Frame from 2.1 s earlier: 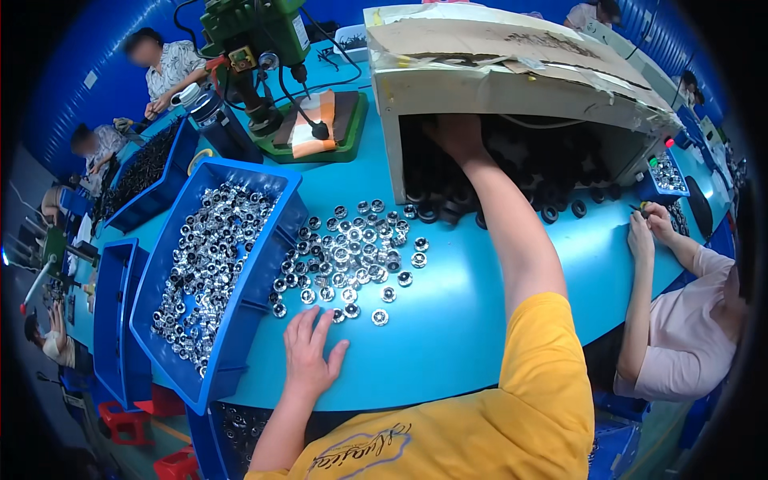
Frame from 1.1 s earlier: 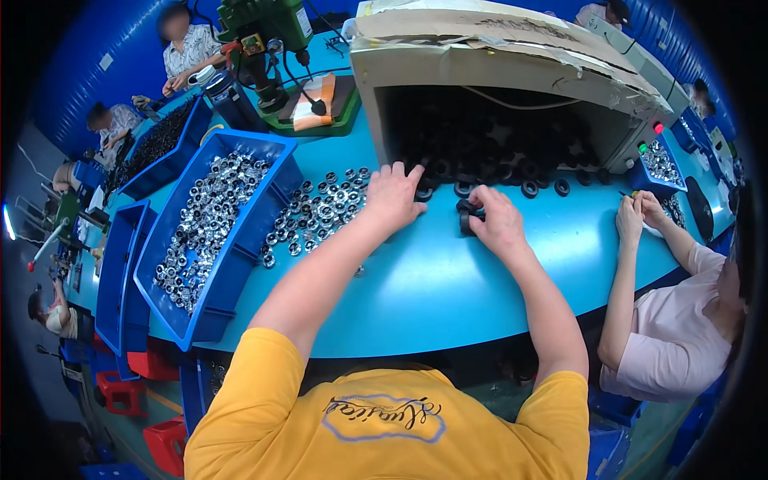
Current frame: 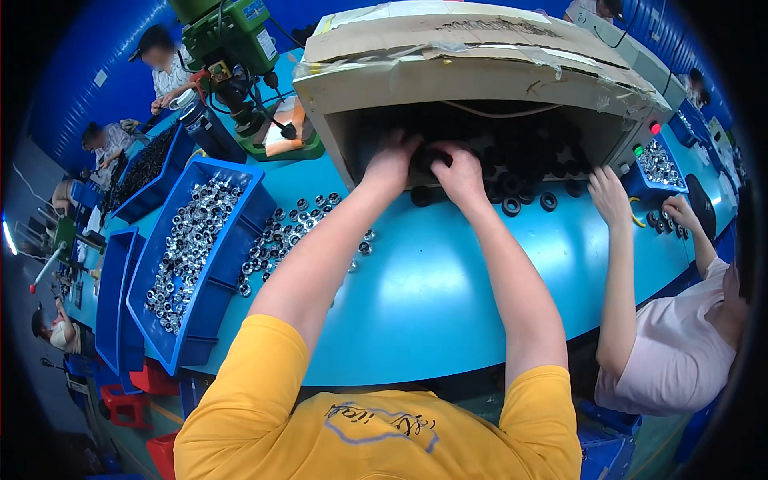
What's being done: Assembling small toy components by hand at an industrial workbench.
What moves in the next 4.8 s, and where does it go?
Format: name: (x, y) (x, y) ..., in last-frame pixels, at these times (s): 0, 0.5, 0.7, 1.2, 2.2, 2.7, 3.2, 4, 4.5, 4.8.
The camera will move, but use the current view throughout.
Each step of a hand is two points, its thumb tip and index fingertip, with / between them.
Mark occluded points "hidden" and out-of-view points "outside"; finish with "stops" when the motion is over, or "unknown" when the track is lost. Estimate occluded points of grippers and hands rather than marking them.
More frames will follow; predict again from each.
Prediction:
handful of black rubber tires: (434, 160) (425, 218) (422, 205) (432, 145) hidden hidden hidden hidden hidden hidden
black rubber toy tire: hidden hidden hidden hidden (418, 208) (357, 236) (354, 239) (344, 242) stops
left hand: (407, 165)/(421, 140) (379, 196)/(398, 176) (370, 243)/(390, 227) (361, 282)/(374, 269) (363, 269)/(366, 256) (348, 242)/(362, 237) (340, 242)/(355, 242) (327, 242)/(349, 237) (331, 245)/(348, 237) (354, 252)/(335, 229)
right hand: (438, 166)/(434, 151) (430, 217)/(428, 199) (426, 208)/(425, 194) (424, 150)/(430, 138) (419, 187)/(419, 191) (373, 218)/(367, 214) (367, 225)/(358, 229) (369, 257)/(374, 242) (373, 248)/(377, 232) (372, 240)/(376, 221)

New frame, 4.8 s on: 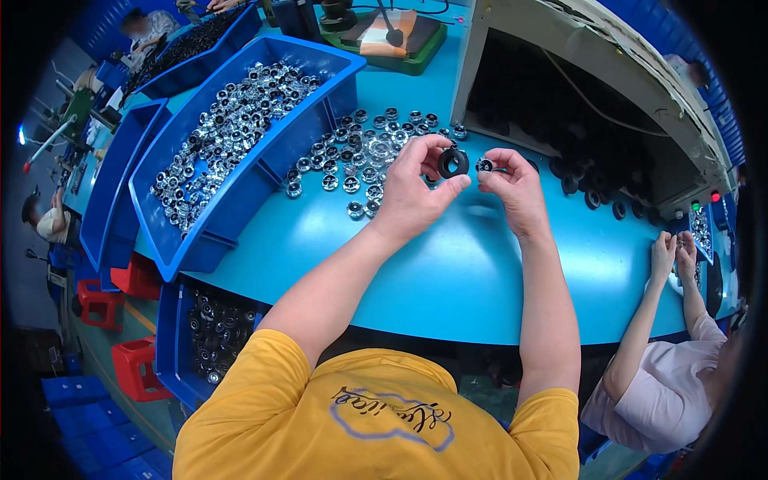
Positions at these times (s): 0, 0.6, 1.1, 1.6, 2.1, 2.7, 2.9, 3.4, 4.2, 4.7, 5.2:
chrome wheel hub: (485, 166) (479, 168) (480, 167) (481, 166) (474, 164) (476, 174) (468, 175) (470, 172) (450, 167) (451, 175) (456, 171)
left hand: (464, 181)/(449, 148) (463, 184)/(452, 150) (459, 182)/(448, 146) (460, 184)/(450, 146) (460, 185)/(450, 147) (462, 186)/(457, 149) (461, 188)/(459, 152) (464, 190)/(466, 153) stops
right hand: (480, 176)/(485, 158) (476, 180)/(478, 159) (477, 178)/(479, 157) (478, 177)/(479, 155) (469, 179)/(477, 157) (466, 184)/(480, 171) (460, 187)/(475, 173) (461, 183)/(474, 167) (459, 179)/(457, 163) (465, 174)/(459, 167) (469, 171)/(465, 165)

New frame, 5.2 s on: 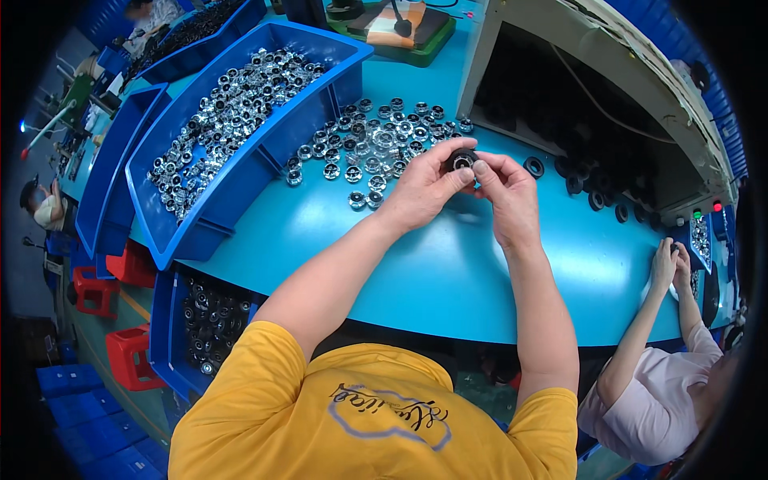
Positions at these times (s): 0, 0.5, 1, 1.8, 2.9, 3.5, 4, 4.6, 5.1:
black rubber toy tire: (462, 163) (458, 166) (465, 166) (470, 168) (277, 213) stops
chrome wheel hub: (462, 163) (459, 166) (466, 166) (470, 167) (276, 211) stops
black rubber toy tire: (534, 167) (534, 167) (534, 167) (534, 167) (536, 169) (465, 172) (450, 170) (465, 157) (450, 164)
left hand: (466, 173)/(473, 147) (464, 168)/(472, 154) (472, 186)/(474, 147) (477, 189)/(480, 154) (285, 229)/(267, 189) (466, 174)/(466, 174) (457, 175)/(456, 176) (461, 184)/(452, 142) (453, 188)/(450, 169)
right hand: (474, 165)/(471, 158) (472, 166)/(468, 159) (477, 161)/(472, 160) (490, 158)/(477, 164) (529, 180)/(541, 159) (464, 191)/(474, 159) (454, 190)/(465, 161) (482, 159)/(461, 164) (475, 165)/(451, 172)

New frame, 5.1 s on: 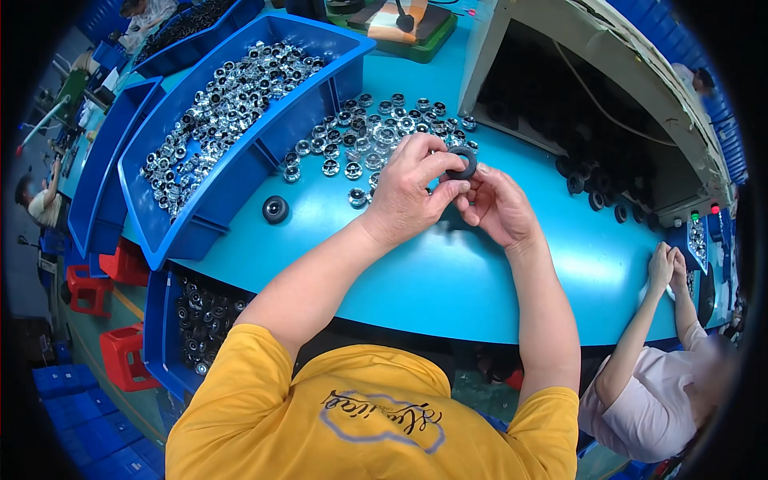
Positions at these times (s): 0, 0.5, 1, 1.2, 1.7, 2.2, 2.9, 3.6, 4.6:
chrome wheel hub: hidden (464, 188) (475, 167) (473, 164) (468, 165) (460, 166) (445, 167) (447, 166) (459, 165)
left hand: (459, 186)/(457, 167) (454, 182)/(451, 167) (455, 180)/(447, 166) (455, 177)/(447, 161) (444, 157)/(458, 147) (445, 158)/(463, 152) (454, 167)/(458, 158) (456, 179)/(467, 154) (462, 180)/(466, 161)
right hand: (482, 163)/(457, 170) (450, 197)/(457, 182) (470, 180)/(470, 158) (466, 179)/(473, 157) (465, 178)/(475, 153) (462, 183)/(471, 163) (453, 177)/(454, 173) (464, 170)/(458, 166) (470, 168)/(467, 165)

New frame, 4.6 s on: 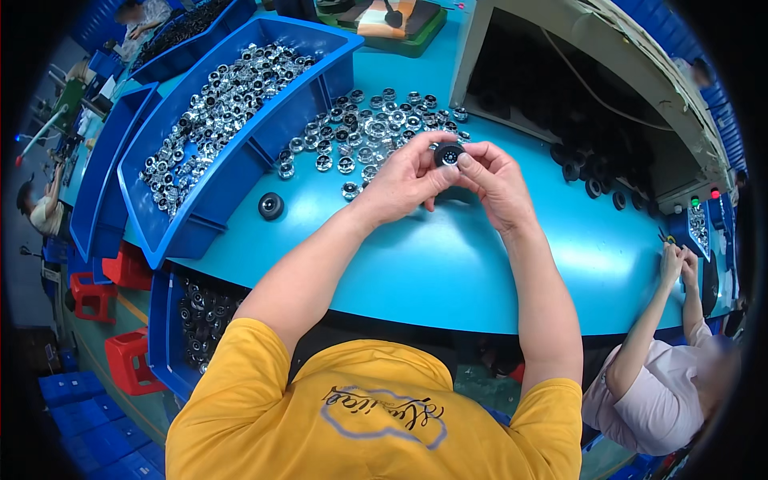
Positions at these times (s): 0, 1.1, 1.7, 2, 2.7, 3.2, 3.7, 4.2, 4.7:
left hand: (452, 169)/(457, 151) (455, 174)/(449, 148) (455, 180)/(453, 157) (453, 178)/(456, 153) (449, 172)/(448, 147) (455, 184)/(453, 152) (453, 184)/(458, 151) (459, 191)/(457, 152) (457, 195)/(458, 154)
right hand: (460, 157)/(458, 155) (465, 151)/(464, 139) (465, 152)/(464, 138) (468, 150)/(461, 140) (465, 151)/(468, 148) (467, 147)/(461, 145) stops

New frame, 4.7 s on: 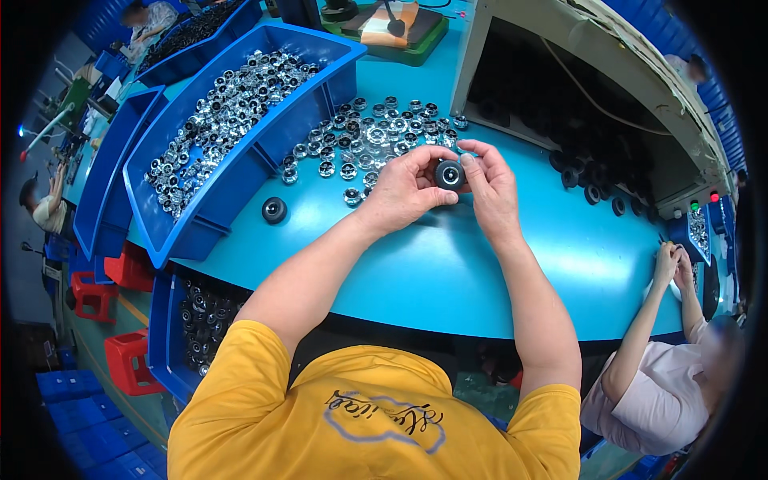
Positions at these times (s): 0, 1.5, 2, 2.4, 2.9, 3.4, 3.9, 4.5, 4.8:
black rubber toy tire: (450, 174) (253, 235) stops
chrome wheel hub: (451, 174) (252, 234) stops
black rubber toy tire: hidden (572, 176) (559, 161) (444, 156) (445, 161) (445, 163) (440, 158) (436, 165) (436, 165)
left hand: (455, 201)/(455, 161) (461, 199)/(474, 186) (450, 190)/(462, 178) (434, 152)/(444, 166) (431, 157)/(444, 168) (430, 156)/(445, 170) (426, 152)/(441, 159) (450, 183)/(433, 151) (449, 184)/(434, 149)
right hand: (464, 156)/(458, 146) (562, 179)/(571, 164) (550, 168)/(569, 151) (441, 172)/(464, 120) (460, 168)/(463, 142) (467, 160)/(472, 148) (481, 152)/(477, 139) (473, 156)/(468, 145) (471, 160)/(465, 146)

